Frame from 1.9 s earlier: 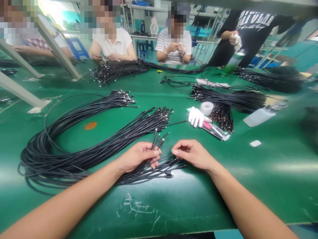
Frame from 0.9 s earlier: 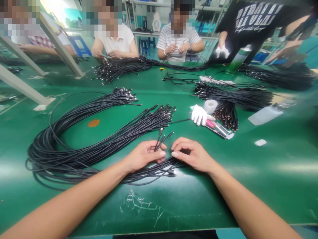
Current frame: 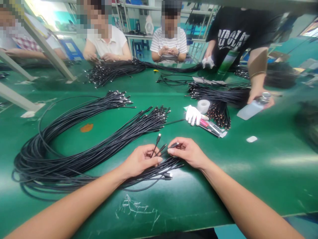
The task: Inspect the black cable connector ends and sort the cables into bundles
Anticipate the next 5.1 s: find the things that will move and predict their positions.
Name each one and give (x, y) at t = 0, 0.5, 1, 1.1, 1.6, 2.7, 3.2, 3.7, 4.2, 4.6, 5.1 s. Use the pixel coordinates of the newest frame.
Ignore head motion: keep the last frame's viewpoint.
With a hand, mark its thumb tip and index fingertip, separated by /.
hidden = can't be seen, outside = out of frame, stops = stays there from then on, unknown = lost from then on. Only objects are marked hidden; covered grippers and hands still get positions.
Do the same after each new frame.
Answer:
bunch of black cables: (144, 174) (144, 176) (142, 176) (142, 176) (141, 178) (140, 179) (140, 178) (141, 178) (142, 178) (154, 175) (131, 207)
left hand: (164, 160)/(161, 159) (163, 159)/(160, 166) (163, 156)/(160, 162) (162, 154)/(161, 158) (165, 160)/(161, 164) (162, 155)/(162, 160) (163, 158)/(159, 158) (161, 154)/(159, 160) (162, 155)/(159, 161) (162, 166)/(165, 165) (155, 181)/(159, 171)
right hand: (168, 151)/(169, 149) (166, 153)/(168, 150) (168, 147)/(170, 150) (168, 147)/(172, 153) (167, 151)/(164, 151) (167, 149)/(169, 155) (168, 148)/(164, 145) (166, 153)/(165, 147) (166, 153)/(164, 148) (171, 138)/(171, 140) (163, 136)/(161, 138)

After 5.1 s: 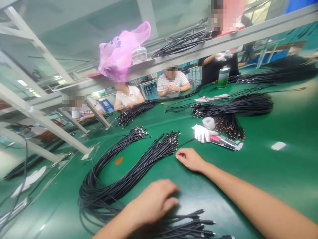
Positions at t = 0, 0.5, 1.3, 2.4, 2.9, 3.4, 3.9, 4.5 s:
bunch of black cables: (159, 227) (158, 217) stops
bunch of black cables: hidden (146, 159) (162, 166) (159, 164) (162, 165) (162, 167) stops
left hand: (176, 200)/(179, 191) (157, 157)/(154, 153) (172, 173)/(173, 165) (172, 158)/(170, 158) (173, 158)/(171, 159) (173, 159)/(172, 160) (173, 159)/(174, 160) (175, 163)/(173, 161)
right hand: (178, 157)/(176, 160) (178, 159)/(176, 162) (180, 143)/(173, 145) (179, 155)/(177, 149) (178, 154)/(178, 149) (177, 155)/(178, 153) (179, 152)/(182, 156) (178, 159)/(179, 156)

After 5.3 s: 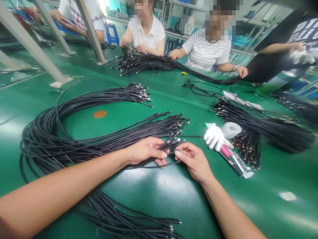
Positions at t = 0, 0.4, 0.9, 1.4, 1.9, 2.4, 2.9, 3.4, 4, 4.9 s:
bunch of black cables: (149, 155) (149, 152) (148, 162) (146, 165) (146, 165) (146, 164) (146, 163) (145, 163) (146, 164) (146, 167)
left hand: (171, 157)/(169, 154) (170, 153)/(168, 150) (169, 167)/(167, 159) (167, 170)/(164, 162) (168, 169)/(165, 162) (168, 163)/(166, 160) (168, 166)/(167, 161) (168, 163)/(166, 158) (168, 162)/(167, 158) (169, 173)/(163, 164)
right hand: (176, 153)/(176, 150) (177, 156)/(178, 156) (182, 174)/(178, 181) (175, 166)/(174, 158) (175, 164)/(176, 162) (178, 161)/(176, 165) (179, 154)/(177, 153) (178, 157)/(177, 154) (178, 161)/(180, 165) (174, 163)/(174, 158)

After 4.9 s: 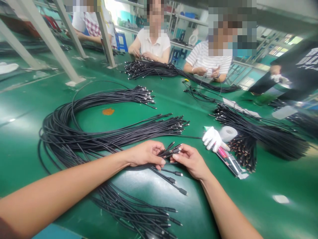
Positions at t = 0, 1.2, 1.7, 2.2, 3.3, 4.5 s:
left hand: (169, 165)/(164, 158) (169, 157)/(166, 155) stops
right hand: (174, 157)/(174, 154) (176, 156)/(175, 159) (174, 155)/(172, 154) (175, 154)/(173, 154) (178, 148)/(175, 150) (172, 157)/(176, 154)

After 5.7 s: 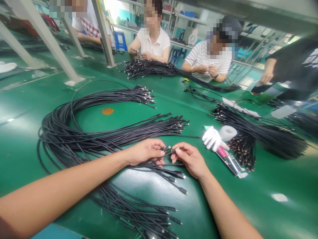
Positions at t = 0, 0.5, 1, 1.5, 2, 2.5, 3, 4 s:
left hand: (169, 154)/(166, 153) (170, 154)/(166, 153) (169, 161)/(165, 155) (169, 160)/(165, 155) (167, 163)/(167, 155) (167, 163)/(166, 155) (167, 162)/(166, 155) (166, 156)/(165, 151)
right hand: (177, 150)/(173, 149) (176, 149)/(173, 153) (175, 149)/(173, 152) (176, 149)/(173, 154) (169, 159)/(169, 152) (168, 155)/(168, 156) (168, 154)/(169, 159) (169, 156)/(169, 155)

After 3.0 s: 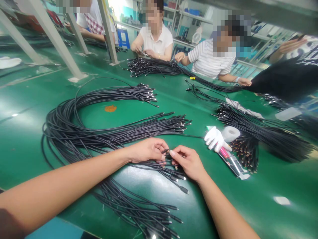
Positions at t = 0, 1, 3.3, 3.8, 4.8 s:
bunch of black cables: (150, 162) (149, 162) (142, 174) stops
single black cable: hidden (161, 150) (145, 159) (145, 157) (147, 155)
small metal tool: hidden hidden hidden (180, 136) (163, 144)
white work glove: (215, 139) (215, 139) (238, 154) (235, 154) (235, 154)
left hand: (169, 161)/(168, 154) (168, 155)/(167, 150) (166, 144)/(165, 145) (164, 137)/(163, 139) (165, 134)/(164, 137)
right hand: (170, 152)/(171, 157) (171, 155)/(171, 154) (200, 125)/(204, 129) (179, 130)/(178, 134) (163, 146)/(162, 142)

